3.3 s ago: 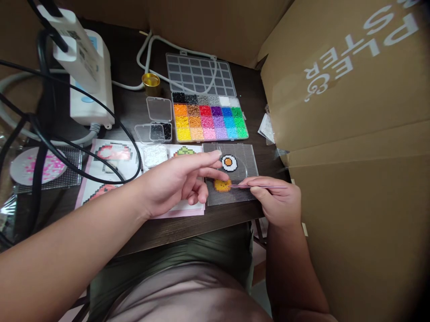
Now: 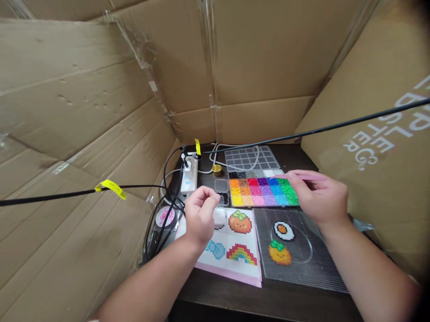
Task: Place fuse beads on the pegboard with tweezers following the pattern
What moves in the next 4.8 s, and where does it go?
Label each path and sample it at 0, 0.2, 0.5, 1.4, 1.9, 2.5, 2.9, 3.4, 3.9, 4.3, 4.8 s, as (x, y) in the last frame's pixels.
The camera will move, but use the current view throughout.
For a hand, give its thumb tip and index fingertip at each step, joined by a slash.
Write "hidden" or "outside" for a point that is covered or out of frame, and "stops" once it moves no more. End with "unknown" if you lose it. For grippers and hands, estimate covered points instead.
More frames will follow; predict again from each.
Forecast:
pink tweezers: (302, 177) (300, 177) (298, 178) (300, 182) (295, 183) (291, 183) (290, 182) stops
small clear box of white beads: (219, 216) (219, 216) (219, 216) (219, 216) (217, 216) (217, 217) (218, 216) (216, 215) (214, 214) (205, 210) (204, 198)
left hand: (215, 195)/(214, 203) (212, 192)/(210, 203) (210, 185)/(208, 197) (224, 201)/(219, 194) (221, 201)/(217, 198) (216, 202)/(219, 206) (217, 203)/(221, 200) (211, 198)/(221, 193) (208, 196)/(217, 195) (205, 192)/(207, 191) (205, 183)/(200, 179)
right hand: (288, 174)/(286, 174) (287, 174)/(285, 175) (285, 175)/(285, 175) (285, 179)/(284, 179) (280, 180)/(280, 181) (278, 181)/(278, 181) (277, 181)/(276, 181) (279, 178)/(276, 176) stops

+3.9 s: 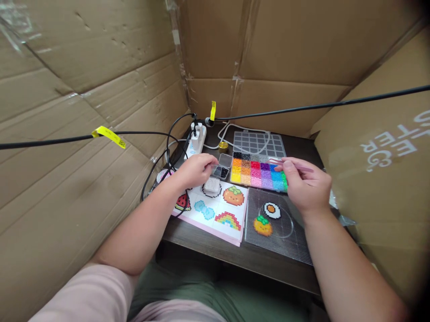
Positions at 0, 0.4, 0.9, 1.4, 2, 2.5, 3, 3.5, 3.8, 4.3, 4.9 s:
small clear box of white beads: (212, 183) (203, 178) (205, 169) (206, 168) (206, 168) (210, 167) stops
left hand: (209, 166)/(218, 167) (207, 162)/(209, 163) (209, 155)/(205, 151) (201, 163)/(208, 152) (208, 173)/(208, 149) (210, 174)/(212, 150) (215, 175)/(214, 151) (214, 174)/(214, 151) (215, 173)/(216, 145) (224, 178)/(228, 171) (206, 224)/(199, 239)
right hand: (284, 161)/(279, 160) (283, 161)/(280, 160) (283, 162)/(279, 160) (283, 162)/(280, 160) (282, 162)/(280, 160) (281, 163)/(279, 160) (281, 163)/(277, 161) (280, 163)/(278, 162) (281, 162)/(277, 161) (289, 160)/(280, 159) (300, 157)/(288, 155)

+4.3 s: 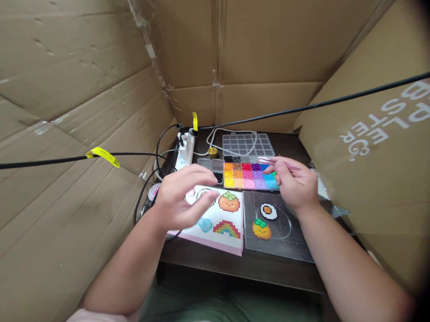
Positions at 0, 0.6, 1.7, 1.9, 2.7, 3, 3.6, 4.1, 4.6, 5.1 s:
pink tweezers: (279, 164) (287, 164) (296, 163) (293, 162) (297, 162) (295, 161) (304, 159) (299, 161) (296, 162) (294, 162)
left hand: (214, 190)/(216, 183) (201, 244)/(195, 261) (239, 278)/(239, 236) (238, 278)/(239, 235) (256, 282)/(257, 248) (255, 282)/(257, 248) (258, 288)/(258, 251) (242, 277)/(248, 253) (219, 260)/(221, 243) (220, 260)/(221, 241)
right hand: (277, 160)/(269, 160) (286, 157)/(275, 155) (295, 154)/(282, 154) (294, 155)/(281, 154) (299, 153)/(284, 153) (298, 154)/(283, 153) (309, 151)/(292, 151) (301, 153)/(287, 153) (298, 154)/(284, 154) (295, 154)/(282, 154)

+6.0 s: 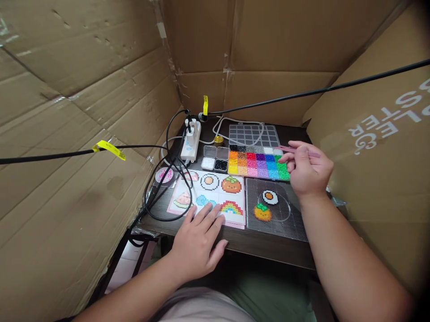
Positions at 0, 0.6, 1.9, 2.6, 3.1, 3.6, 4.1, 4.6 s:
pink tweezers: (298, 151) (298, 152) (294, 152) (292, 153) (309, 199) (304, 213) (345, 177) (313, 137)
right hand: (299, 142)/(287, 145) (299, 142)/(286, 145) (296, 144)/(284, 145) (290, 151)/(281, 143) (291, 207)/(285, 191) (289, 222)/(281, 206) (333, 179)/(334, 156) (321, 135)/(312, 130)

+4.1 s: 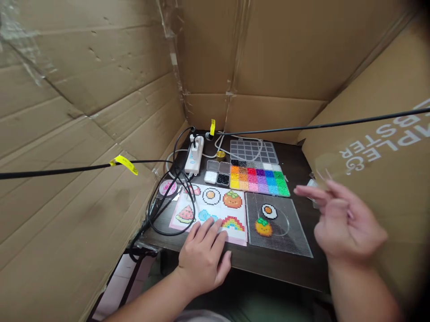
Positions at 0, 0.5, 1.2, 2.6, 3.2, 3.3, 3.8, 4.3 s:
pink tweezers: (339, 199) (309, 159) (295, 165) (294, 169) stops
left hand: (228, 251)/(228, 233) (226, 250)/(228, 234) (244, 184)/(243, 190) (239, 195)/(224, 196) (235, 194)/(226, 197) (234, 193)/(226, 196) (235, 186)/(227, 189) (226, 164)/(214, 178)
right hand: (329, 200)/(329, 179) (316, 158)/(308, 152) (306, 160)/(295, 162) (296, 164)/(300, 166) (292, 165)/(292, 167) stops

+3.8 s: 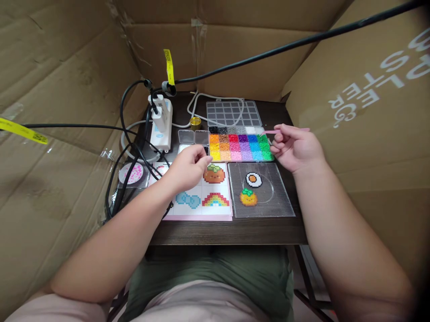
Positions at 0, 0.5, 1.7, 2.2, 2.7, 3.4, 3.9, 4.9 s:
left hand: (214, 159)/(205, 164) (199, 132)/(184, 152) (179, 126)/(161, 143) (176, 125)/(161, 141) (171, 125)/(160, 143) (147, 116)/(148, 142) (156, 119)/(153, 144) (205, 148)/(203, 152)
right hand: (277, 124)/(279, 128) (277, 125)/(279, 128) (279, 129)/(280, 130) (278, 130)/(278, 130) (287, 125)/(279, 129) stops

